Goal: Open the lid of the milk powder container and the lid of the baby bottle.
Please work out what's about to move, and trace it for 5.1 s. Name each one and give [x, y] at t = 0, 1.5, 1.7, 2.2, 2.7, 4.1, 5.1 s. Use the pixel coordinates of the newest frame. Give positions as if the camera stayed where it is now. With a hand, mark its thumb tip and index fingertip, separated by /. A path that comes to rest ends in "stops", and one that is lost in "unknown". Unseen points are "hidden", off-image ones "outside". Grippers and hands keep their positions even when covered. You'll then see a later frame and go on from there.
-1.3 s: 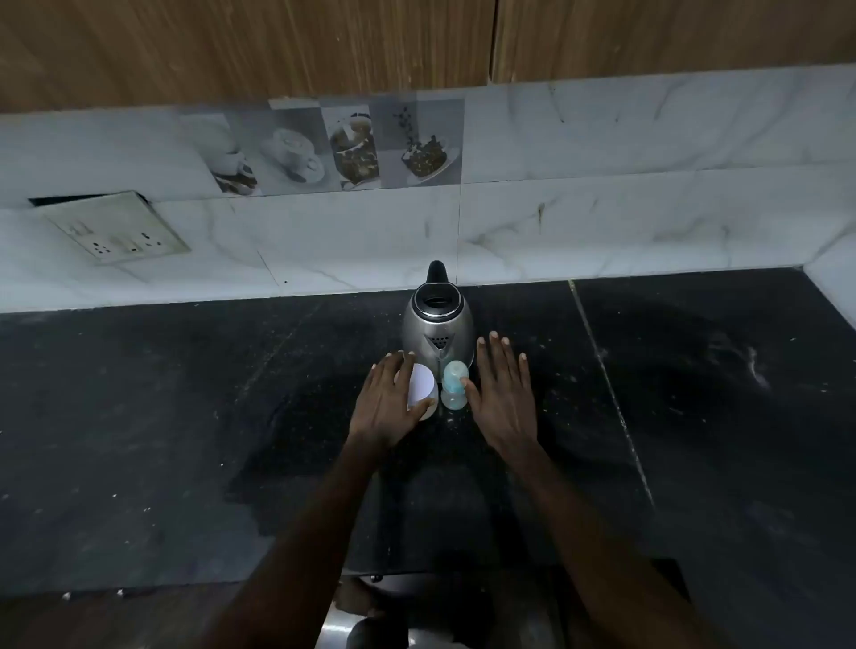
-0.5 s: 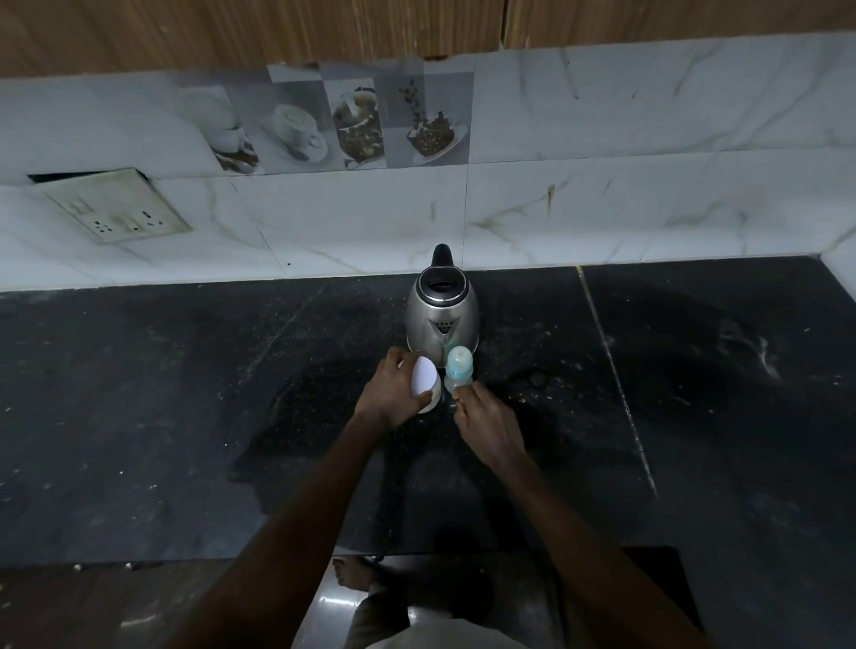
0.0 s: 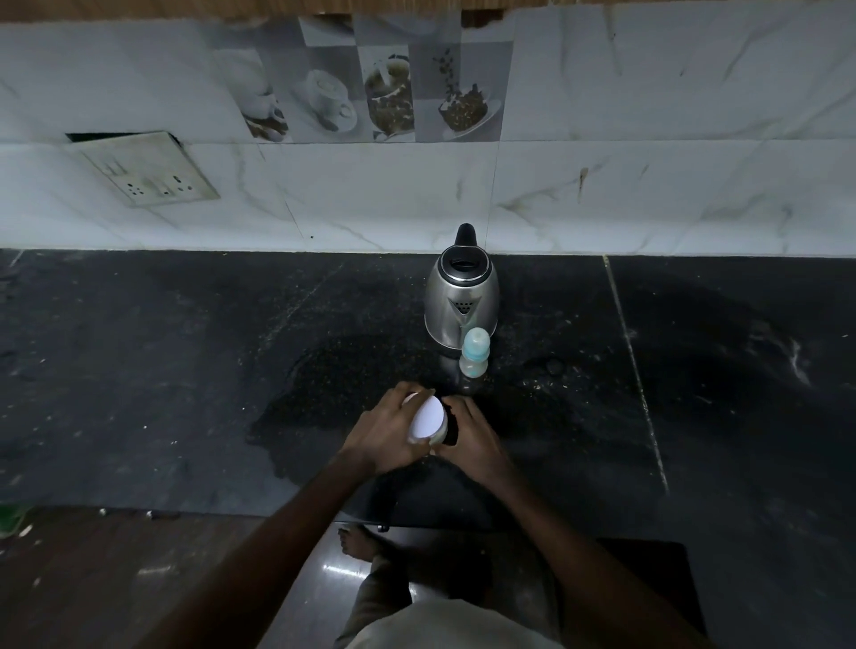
clear milk powder jar: [432, 431] [430, 439] [429, 441] [429, 452] [423, 437] stops
round lavender-white jar lid: [425, 416] [427, 427] [426, 424] [430, 431] [407, 403] hidden [378, 436]
clear baby bottle: [473, 365] [473, 365] [473, 365] [473, 365] [473, 365] [468, 366] [489, 433]
clear bottle cap: [477, 339] [477, 339] [477, 339] [477, 339] [477, 339] [475, 340] [492, 421]
left hand: [428, 446]/[428, 391] [444, 443]/[422, 401] [435, 446]/[432, 400] [429, 457]/[444, 411] [428, 409]/[398, 389] [389, 430]/[389, 373] [497, 429]/[493, 416]
right hand: [429, 452]/[441, 402] [415, 442]/[436, 410] [413, 447]/[436, 411] [411, 463]/[438, 418] [401, 463]/[431, 413] [465, 365]/[485, 338] [483, 430]/[498, 404]

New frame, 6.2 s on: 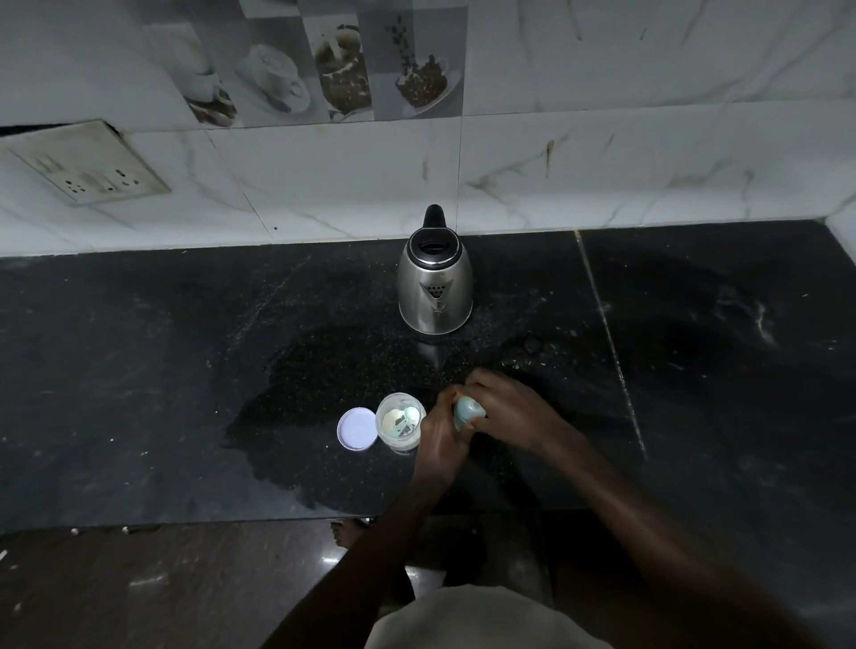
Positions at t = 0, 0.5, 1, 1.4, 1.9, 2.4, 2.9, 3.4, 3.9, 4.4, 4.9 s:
clear bottle cap: [468, 411] [525, 400] [509, 413] stops
blue bottle ring with nipple: [460, 419] [472, 408] [472, 407] [472, 406] [467, 407] [469, 411] [464, 412] [465, 406] [466, 408] [467, 406] [474, 398]
right hand: [473, 423]/[456, 392] [515, 416]/[518, 382] [502, 430]/[515, 407] [491, 424]/[507, 373] [468, 429]/[470, 397] [482, 427]/[459, 375] [471, 427]/[450, 377] [459, 418]/[472, 366] [463, 427]/[467, 366] [467, 426]/[472, 362] [478, 415]/[465, 362]

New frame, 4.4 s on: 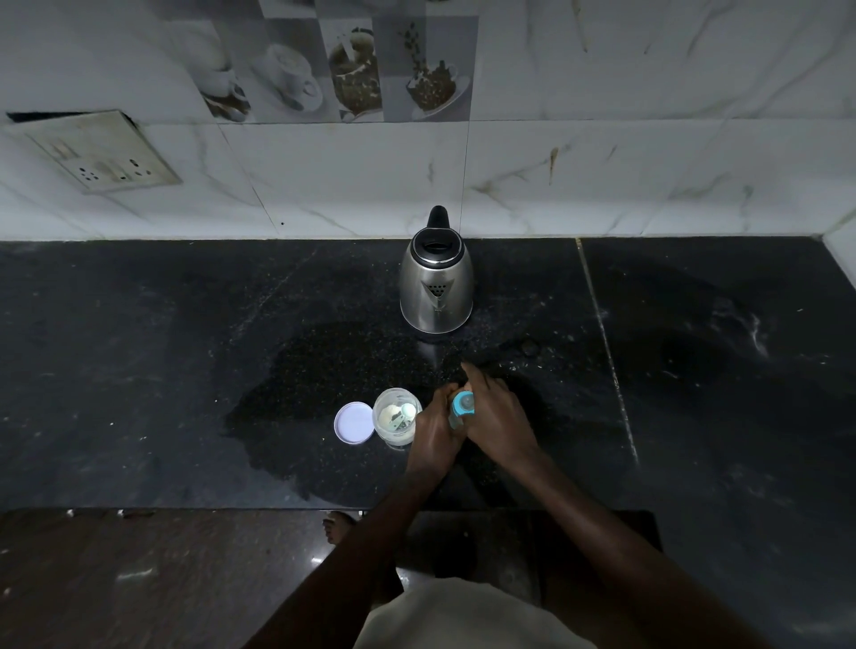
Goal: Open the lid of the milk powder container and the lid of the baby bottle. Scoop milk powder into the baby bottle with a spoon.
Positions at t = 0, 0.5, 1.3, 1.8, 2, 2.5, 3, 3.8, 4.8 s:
blue bottle ring with nipple: [463, 403] [470, 395] [547, 407] [538, 415] [531, 412] stops
left hand: [470, 417]/[458, 389] [475, 419]/[459, 390] [476, 428]/[461, 391] [474, 419]/[461, 386] [472, 419]/[460, 385] [422, 425]/[413, 364] [400, 448]/[382, 379] [403, 446]/[391, 382] [407, 433]/[406, 392]
right hand: [462, 423]/[469, 360] [473, 412]/[463, 360] [540, 423]/[556, 397] [542, 436]/[540, 402] [535, 431]/[535, 395] [510, 399]/[502, 369] [398, 417]/[393, 409] [408, 425]/[404, 410] [428, 448]/[423, 440]

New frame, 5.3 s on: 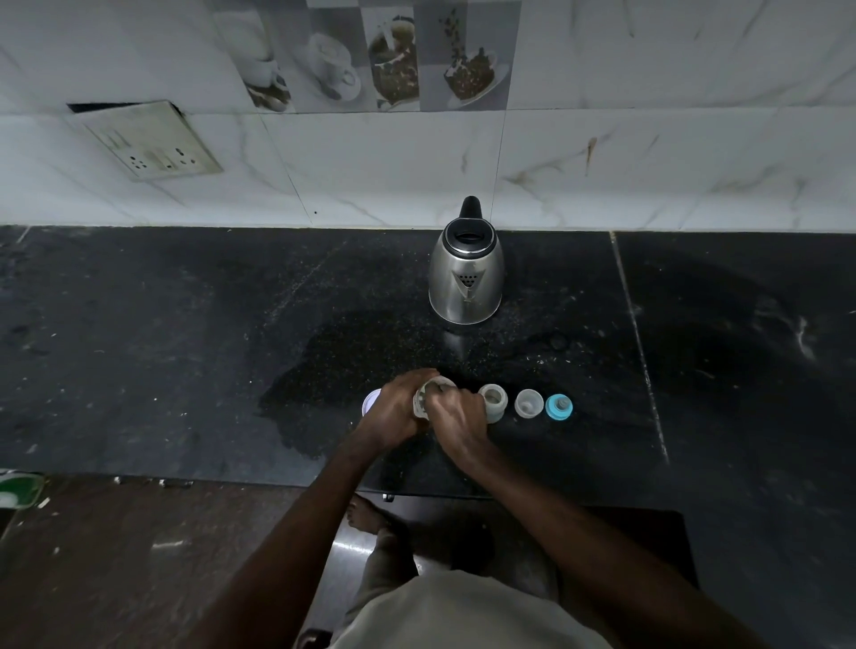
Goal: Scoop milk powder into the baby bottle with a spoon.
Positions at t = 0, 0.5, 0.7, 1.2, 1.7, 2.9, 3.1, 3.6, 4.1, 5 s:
right hand: [448, 427]/[444, 418] [455, 416]/[451, 405] [437, 402]/[439, 405] [455, 418]/[451, 414] [449, 412]/[451, 405] [451, 413]/[444, 402] [440, 406]/[442, 404] [442, 413]/[449, 411] [438, 398]/[435, 397] [469, 434]/[463, 435]

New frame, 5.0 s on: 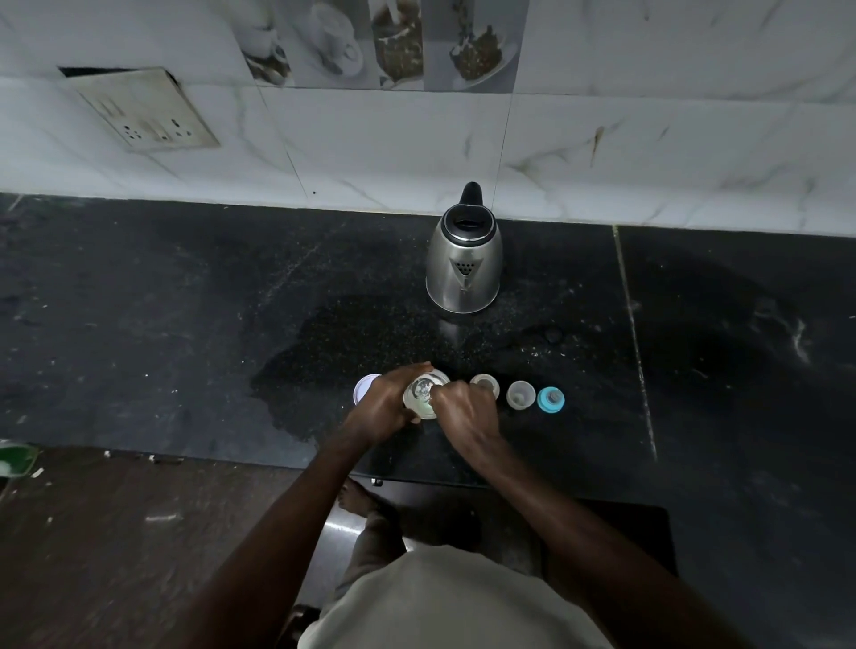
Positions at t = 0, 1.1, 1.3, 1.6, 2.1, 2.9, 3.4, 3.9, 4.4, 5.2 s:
pale green measuring spoon: [428, 387] [433, 387] [433, 382] hidden hidden [430, 391] [434, 390] [455, 391] [447, 392] [504, 377]
left hand: [419, 414]/[425, 368] [427, 411]/[434, 371] [426, 409]/[433, 371] [428, 412]/[435, 370] [422, 409]/[429, 366] [423, 415]/[432, 371] [423, 413]/[429, 371] [421, 418]/[427, 367] [420, 416]/[425, 367] [411, 405]/[409, 330]
right hand: [459, 424]/[453, 424] [448, 408]/[441, 409] [443, 403]/[442, 396] [437, 388]/[435, 379] [445, 392]/[441, 387] [448, 405]/[437, 395] [435, 399]/[430, 388] [474, 390]/[473, 385] [464, 393]/[463, 383] [530, 388]/[531, 382]

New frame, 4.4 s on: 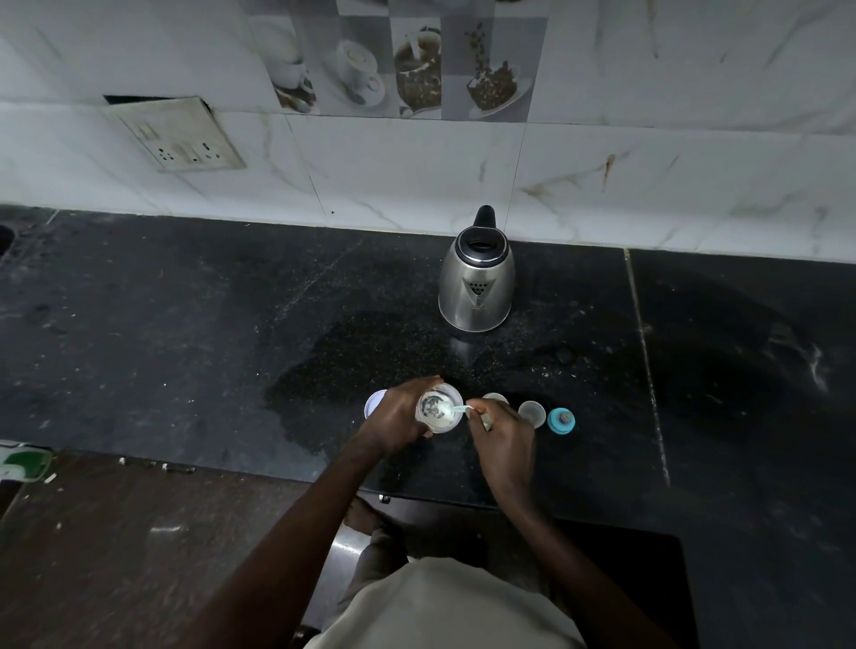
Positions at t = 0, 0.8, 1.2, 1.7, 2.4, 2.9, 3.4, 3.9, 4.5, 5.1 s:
pale green measuring spoon: [457, 409] [515, 396] [512, 410] [508, 414] [508, 414] [508, 413] [513, 404] [502, 385] [429, 389] [439, 400]
left hand: [430, 433]/[435, 384] [422, 422]/[421, 348] [492, 438]/[489, 362] [491, 419]/[480, 355] [493, 420]/[482, 361] [493, 422]/[483, 364] [486, 423]/[483, 367] [470, 401]/[460, 359] [412, 397]/[396, 360] [458, 333]/[434, 310]
right hand: [474, 411]/[474, 401] [540, 408]/[541, 402] [531, 419]/[531, 409] [533, 423]/[528, 417] [530, 427]/[526, 420] [536, 427]/[531, 425] [534, 416]/[532, 408] [521, 401]/[522, 396] [444, 384]/[434, 376] [539, 382]/[527, 366]

